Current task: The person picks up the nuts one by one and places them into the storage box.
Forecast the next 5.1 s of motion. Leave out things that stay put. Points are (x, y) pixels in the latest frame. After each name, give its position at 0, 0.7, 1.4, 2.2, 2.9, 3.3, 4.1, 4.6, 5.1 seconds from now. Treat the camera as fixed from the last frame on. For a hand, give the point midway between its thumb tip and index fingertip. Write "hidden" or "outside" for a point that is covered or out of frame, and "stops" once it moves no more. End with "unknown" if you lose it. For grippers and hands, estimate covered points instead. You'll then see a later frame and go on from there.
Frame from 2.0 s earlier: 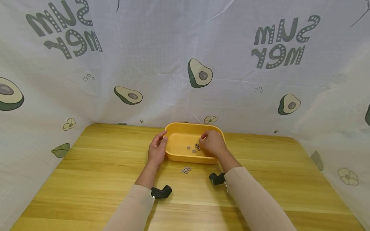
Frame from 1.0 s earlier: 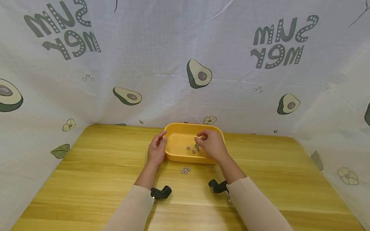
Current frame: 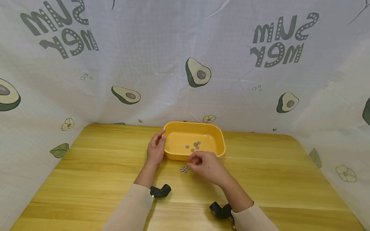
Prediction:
small silver hex nut: (188, 167) (188, 167) (188, 169) (188, 170) (195, 159) (197, 147) (189, 141) (186, 140) hidden
right hand: (195, 166) (194, 173) (194, 176) (196, 175) (202, 163) (204, 150) (195, 142) (192, 140) (193, 138)

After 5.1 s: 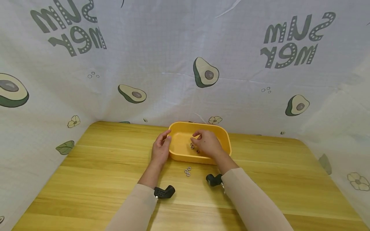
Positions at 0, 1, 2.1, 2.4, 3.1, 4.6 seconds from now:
small silver hex nut: (188, 175) (188, 175) (188, 175) (188, 175) (188, 176) (204, 152)
right hand: (199, 139) (196, 142) (195, 174) (195, 177) (195, 180) (210, 156)

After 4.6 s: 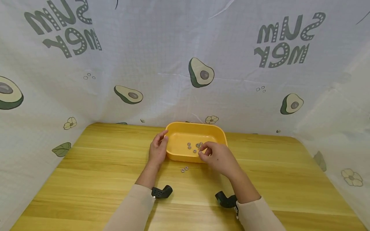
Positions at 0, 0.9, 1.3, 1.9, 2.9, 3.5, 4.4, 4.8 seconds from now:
small silver hex nut: (200, 151) (196, 140) stops
right hand: (206, 155) (202, 139) (203, 141) (204, 139) (192, 145) (192, 161) (192, 174) (194, 176)

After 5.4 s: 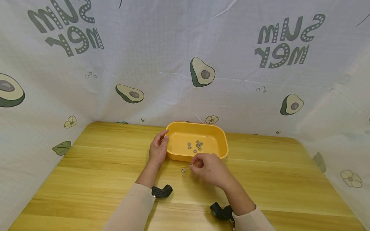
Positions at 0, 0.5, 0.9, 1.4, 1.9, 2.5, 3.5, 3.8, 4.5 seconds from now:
small silver hex nut: (191, 165) (198, 157) (199, 149) (193, 144) (187, 144) (185, 145) (186, 149) stops
right hand: (198, 169) (204, 161) (205, 153) (199, 147) (194, 144) (191, 142) (191, 141) (190, 147) (189, 173)

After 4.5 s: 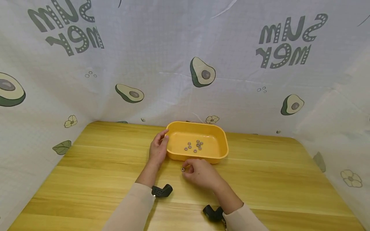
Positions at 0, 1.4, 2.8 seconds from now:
small silver hex nut: (183, 169) (184, 171) (190, 146)
right hand: (189, 173) (191, 177) (197, 146)

